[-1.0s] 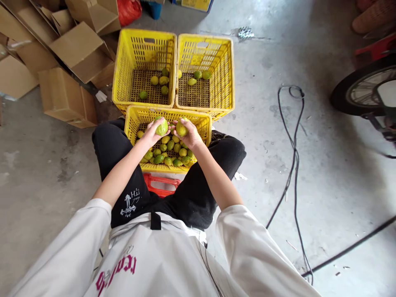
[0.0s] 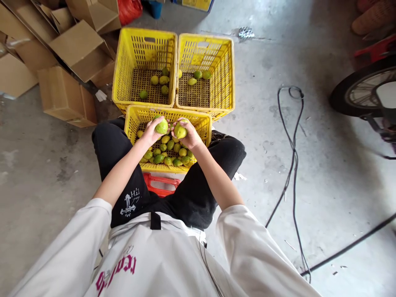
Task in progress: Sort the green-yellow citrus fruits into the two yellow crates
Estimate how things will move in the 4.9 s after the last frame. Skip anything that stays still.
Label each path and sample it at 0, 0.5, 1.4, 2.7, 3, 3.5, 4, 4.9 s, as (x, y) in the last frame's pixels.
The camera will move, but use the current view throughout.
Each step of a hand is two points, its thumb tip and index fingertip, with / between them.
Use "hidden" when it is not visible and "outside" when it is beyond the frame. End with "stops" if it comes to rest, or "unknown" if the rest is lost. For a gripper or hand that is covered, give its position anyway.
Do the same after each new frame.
yellow-green citrus fruit: (180, 130) (182, 121) (182, 127) (182, 126) (183, 126) (182, 126) (183, 124) (179, 127)
left hand: (163, 116)/(163, 117) (162, 118)/(162, 116) (162, 113)/(167, 115) (159, 111)/(167, 116) (157, 109)/(167, 113) (157, 111)/(166, 113) (154, 113)/(160, 114) (169, 123)/(163, 116)
right hand: (179, 120)/(180, 120) (188, 113)/(183, 114) (181, 118)/(178, 119) (188, 117)/(182, 118) (188, 116)/(183, 118) (187, 115)/(181, 118) (187, 119)/(183, 116) (181, 118)/(180, 119)

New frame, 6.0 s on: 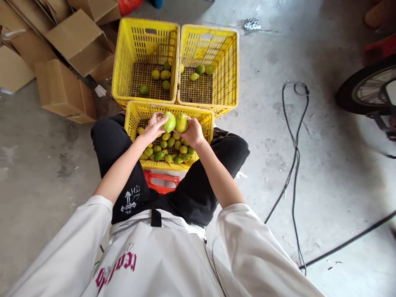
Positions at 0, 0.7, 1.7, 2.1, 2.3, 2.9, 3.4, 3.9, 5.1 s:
left hand: (168, 116)/(162, 113) (172, 121)/(167, 117) (172, 120)/(167, 115) (173, 120)/(167, 117) (174, 122)/(167, 119) stops
right hand: (185, 116)/(184, 115) (176, 123)/(179, 117) (186, 114)/(184, 115) (183, 116)/(184, 115) (180, 117)/(181, 119) (182, 114)/(180, 118) (184, 113)/(181, 117) (181, 116)/(177, 119) (188, 113)/(185, 113)

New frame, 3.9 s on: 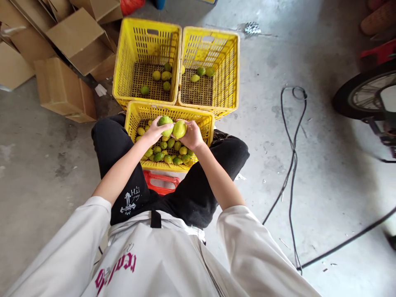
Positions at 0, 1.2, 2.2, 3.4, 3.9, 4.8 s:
yellow-green citrus fruit: (179, 130) (184, 122) (182, 122) (179, 127) (182, 131) (181, 127)
right hand: (182, 118)/(178, 121) (190, 115)/(186, 114) (188, 114)/(185, 115) (178, 120)/(177, 121) stops

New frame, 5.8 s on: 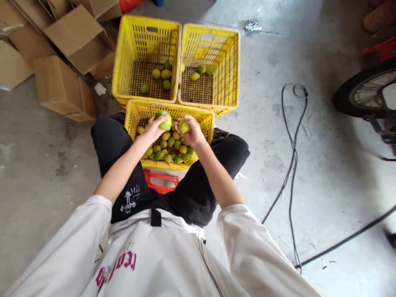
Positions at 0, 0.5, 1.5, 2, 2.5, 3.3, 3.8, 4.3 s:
large green citrus fruit: (164, 120) (163, 123) (166, 123) (167, 125) (167, 126) (169, 123) (170, 127) (167, 120)
left hand: (167, 113)/(165, 113) (171, 120)/(166, 117) (172, 116)/(168, 118) (168, 114)/(169, 117) (174, 117)/(169, 119) (171, 118)/(170, 116) (168, 117)/(173, 118) (172, 114)/(170, 116)
right hand: (184, 114)/(187, 118) (182, 117)/(182, 118) (177, 120)/(177, 120) (181, 118)/(180, 120) (180, 117)/(182, 120) (184, 118)/(183, 119) (181, 118)/(183, 119) (182, 118)/(182, 115)

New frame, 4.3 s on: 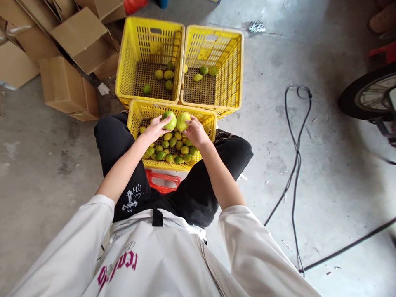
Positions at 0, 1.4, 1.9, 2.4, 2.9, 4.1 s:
left hand: (174, 115)/(172, 117) (174, 119)/(169, 115) (173, 119)/(171, 112) (174, 117)/(170, 116) (174, 123)/(164, 115) (175, 124)/(171, 120)
right hand: (184, 118)/(185, 115) (178, 125)/(179, 117) (182, 120)/(184, 114) (184, 121)/(183, 114) (177, 127)/(183, 117) (183, 116)/(180, 117)

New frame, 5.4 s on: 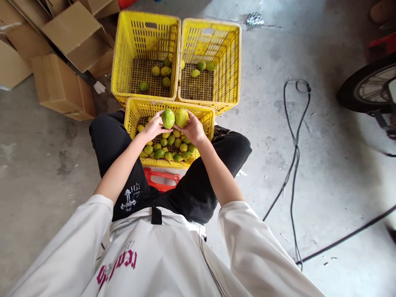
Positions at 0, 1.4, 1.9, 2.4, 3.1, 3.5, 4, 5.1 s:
large green citrus fruit: (168, 119) (157, 118) (154, 120) (154, 97) (154, 48) stops
yellow-green citrus fruit: (181, 118) hidden (210, 73) (210, 73) (210, 73) (210, 73) (210, 73) hidden
left hand: (166, 120)/(168, 111) (164, 111)/(157, 116) (164, 115)/(155, 118) unknown
right hand: (185, 113)/(183, 110) (169, 145)/(176, 138) (181, 128)/(182, 117) (174, 132)/(173, 127) (183, 140)/(182, 134) (187, 142)/(188, 135) (174, 135)/(169, 131) (166, 133)/(171, 128)

